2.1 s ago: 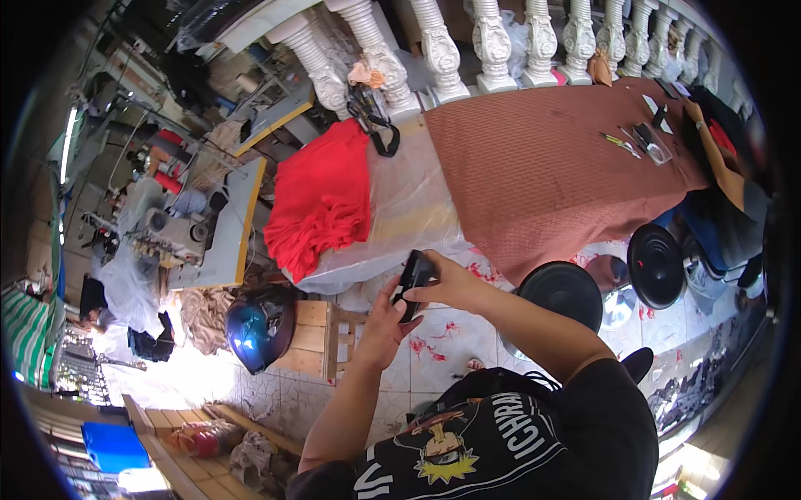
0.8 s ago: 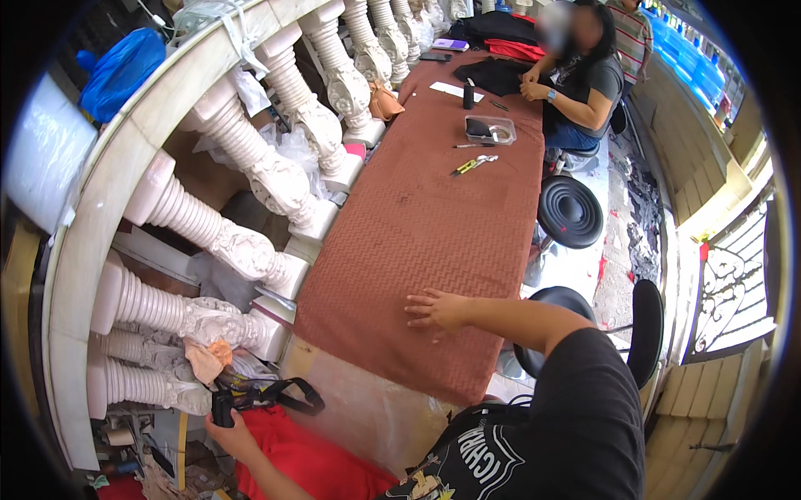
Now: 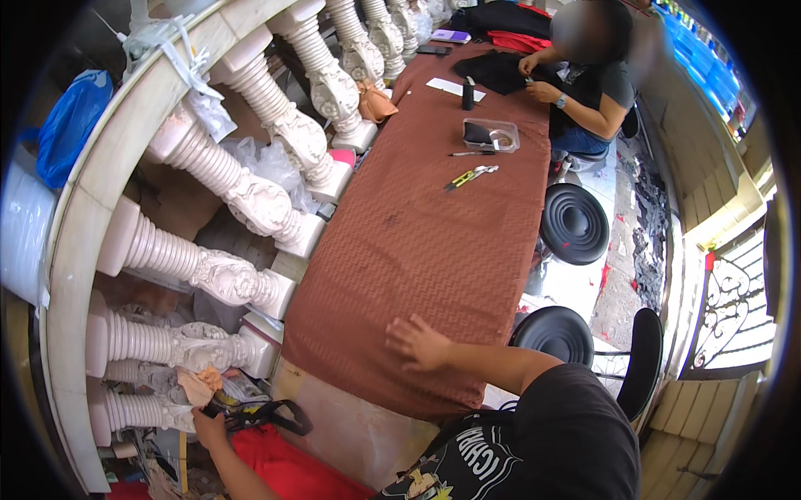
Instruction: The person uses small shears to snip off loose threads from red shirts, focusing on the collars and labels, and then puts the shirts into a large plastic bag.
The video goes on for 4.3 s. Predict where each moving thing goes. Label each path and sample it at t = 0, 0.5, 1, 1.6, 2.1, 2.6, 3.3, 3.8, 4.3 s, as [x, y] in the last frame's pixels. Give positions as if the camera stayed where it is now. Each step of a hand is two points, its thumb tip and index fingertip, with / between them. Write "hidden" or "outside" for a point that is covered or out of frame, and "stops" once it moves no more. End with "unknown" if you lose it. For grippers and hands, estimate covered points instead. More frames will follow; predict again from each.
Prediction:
stack of red T-shirts: [288, 469] [288, 469] [288, 469] [288, 469] [288, 469] [288, 469] [288, 469] [288, 469] [303, 490]
left hand: [219, 417]/[199, 409] [215, 418]/[205, 413] [207, 416]/[206, 422] [279, 406]/[253, 405] [425, 425]/[400, 405] [428, 419]/[400, 401] outside outside [370, 488]/[339, 486]
right hand: [405, 365]/[390, 337] [409, 333]/[405, 303] unknown

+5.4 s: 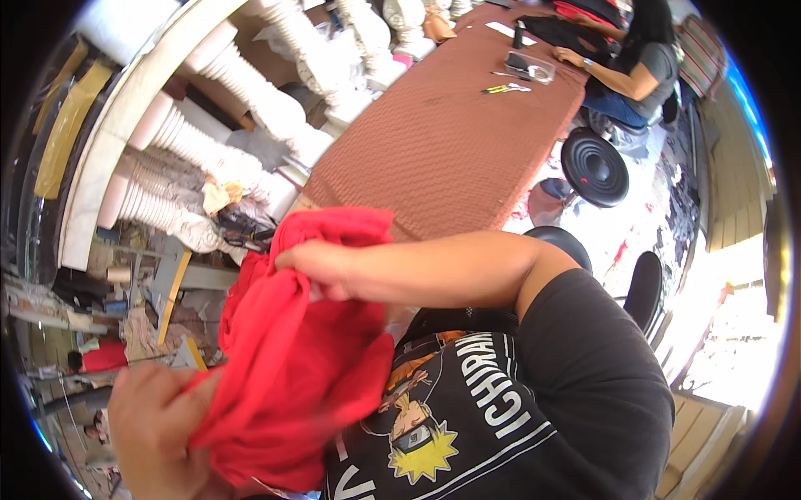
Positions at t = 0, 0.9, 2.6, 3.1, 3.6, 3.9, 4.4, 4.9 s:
yellow-green thread shears: [498, 89] [498, 89] [498, 89] [490, 92] [479, 114] [480, 134] [503, 60] [496, 71]
red T-shirt: hidden [405, 179] [405, 179] [405, 179] [405, 179] [399, 181] [362, 171] [378, 121]
stack of red T-shirts: [300, 356] [407, 199] stops
left hand: [203, 433]/[204, 388] [401, 297]/[383, 267] [412, 272]/[391, 248] [341, 238]/[319, 241] [355, 250]/[331, 255] [354, 261]/[331, 263] [264, 245]/[255, 242] [98, 306]/[95, 287]
right hand: [270, 262]/[262, 268] [502, 225]/[506, 218] [543, 201]/[551, 197] [496, 99]/[499, 95] [473, 126]/[475, 124] [472, 149]/[473, 140] [484, 69]/[484, 64] outside

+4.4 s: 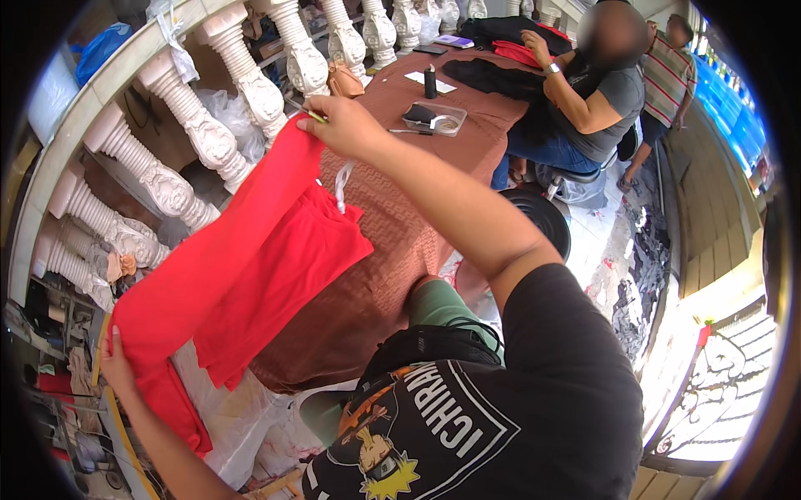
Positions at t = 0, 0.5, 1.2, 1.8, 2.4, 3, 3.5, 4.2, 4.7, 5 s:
yellow-green thread shears: [313, 115] [334, 129] [354, 143] [368, 179] [309, 232] [348, 195] [416, 149] [347, 228] [331, 173] [301, 163]
red T-shirt: [219, 256] [216, 207] [291, 286] [291, 286] [291, 286] [291, 286] [294, 283] [272, 281] [277, 290] [277, 291]
right hand: [303, 131]/[312, 124] outside [361, 146]/[357, 151] [376, 189]/[387, 191] [320, 238]/[319, 237] [359, 199]/[353, 198] [422, 156]/[417, 158] [357, 241]/[333, 240] [330, 183]/[328, 186] [295, 173]/[302, 171]

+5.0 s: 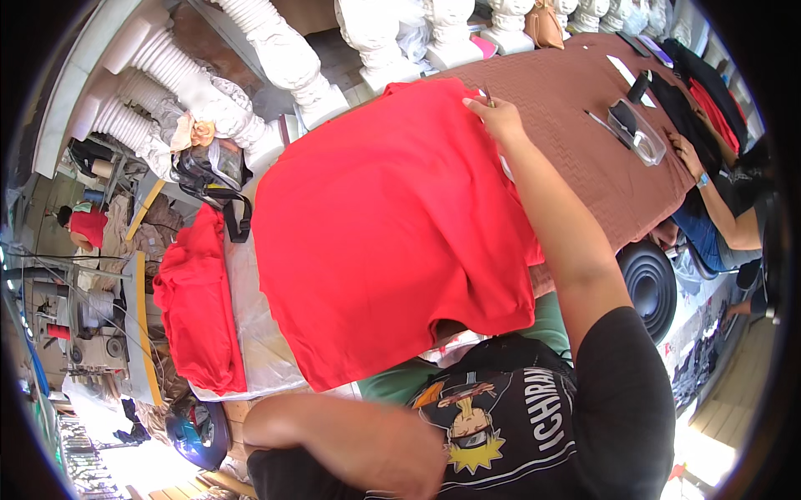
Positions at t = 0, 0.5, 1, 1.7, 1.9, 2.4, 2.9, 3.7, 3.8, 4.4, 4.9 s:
yellow-green thread shears: [488, 99] [530, 180] [490, 195] [508, 144] [571, 45] [596, 180] [624, 145] [636, 167] [630, 159] [662, 113] outside
red T-shirt: [390, 231] [403, 231] [409, 236] [401, 236] [409, 198] [455, 269] [476, 234] [472, 258] [478, 255] [497, 233] [505, 170]
left hand: outside/[411, 495] [413, 338]/[414, 325] [387, 242]/[393, 218] [293, 206]/[289, 187] [206, 156]/[195, 141] [406, 234]/[396, 205] [488, 304]/[490, 293] [387, 264]/[375, 246] [434, 273]/[417, 246] [350, 282]/[353, 267] [404, 323]/[394, 298]
right hand: [471, 104]/[477, 104] [534, 195]/[525, 184] [473, 196]/[466, 188] [481, 131]/[472, 114] [547, 50]/[540, 35] [589, 198]/[580, 198] [609, 138]/[606, 143] [604, 170]/[601, 163] [608, 157]/[607, 154] [637, 104]/[631, 109] outside

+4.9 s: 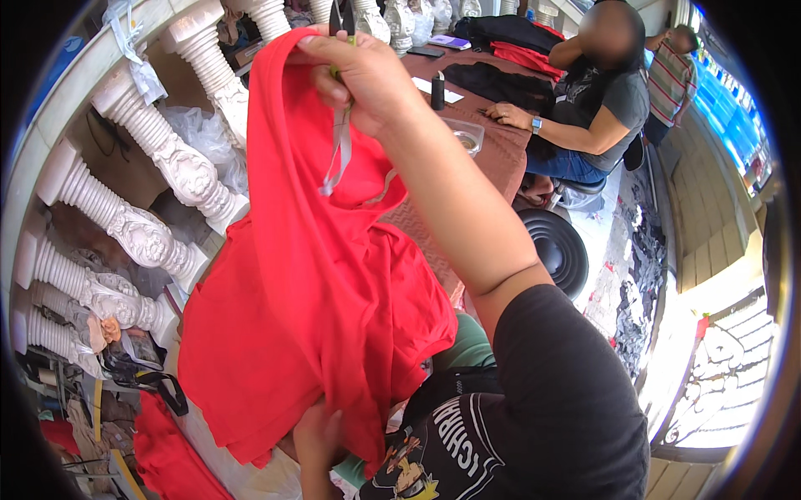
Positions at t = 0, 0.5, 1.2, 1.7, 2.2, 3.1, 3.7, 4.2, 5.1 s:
yellow-green thread shears: [343, 27] [239, 197] [340, 188] [413, 186] [328, 336] [325, 333] [330, 358] [357, 281] [384, 233]
red T-shirt: [338, 256] [288, 309] [296, 360] [313, 333] [307, 326] [302, 334] [301, 336] [314, 336] [322, 303]
left hand: [340, 418]/[321, 403] [229, 430]/[233, 413] [271, 451]/[235, 443] [266, 412]/[256, 401] [319, 377]/[299, 357] [311, 366]/[306, 362] [304, 371]/[306, 366] outside [187, 399]/[189, 387]
right hand: [308, 46]/[304, 53] [247, 203]/[224, 192] [396, 239]/[405, 237] [395, 202]/[403, 198] [313, 357]/[308, 352] [318, 351]/[316, 333] [331, 367]/[328, 358] [344, 295]/[337, 280] [371, 259]/[374, 254]

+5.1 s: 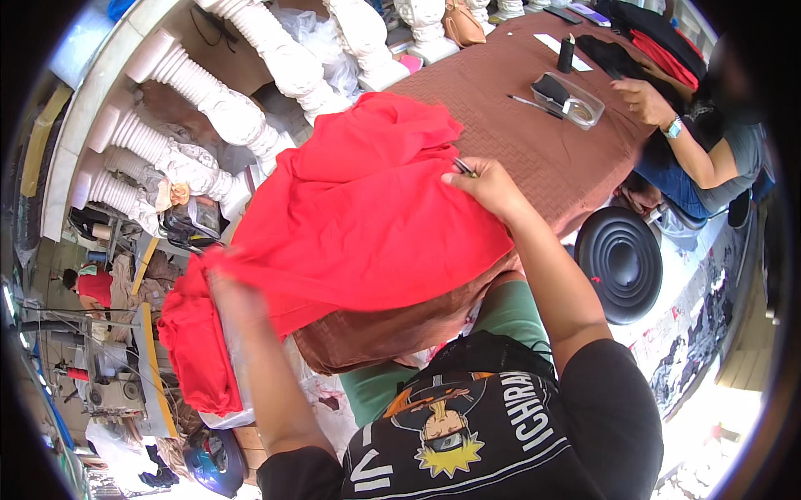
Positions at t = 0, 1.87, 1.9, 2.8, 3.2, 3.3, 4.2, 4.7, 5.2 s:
yellow-green thread shears: [464, 167] [488, 216] [478, 217] [471, 136] [508, 130] [499, 159] [524, 157] [490, 179] [495, 180]
red T-shirt: [376, 212] [368, 234] [354, 244] [366, 201] [341, 174] [353, 219] [351, 278] [370, 281] [367, 281]
left hand: [220, 270]/[227, 260] [201, 428]/[186, 353] [138, 425]/[99, 337] [321, 159]/[307, 157] [260, 202]/[244, 199] [284, 251]/[263, 240] [242, 291]/[235, 285] [282, 299]/[298, 290] [270, 303]/[295, 286]
right hand: [443, 188]/[448, 185] [466, 227]/[459, 226] [466, 228]/[460, 226] [452, 129]/[450, 136] [484, 119]/[468, 133] [481, 154]/[480, 167] [501, 174]/[499, 178] [470, 185]/[479, 183] [472, 185]/[478, 185]

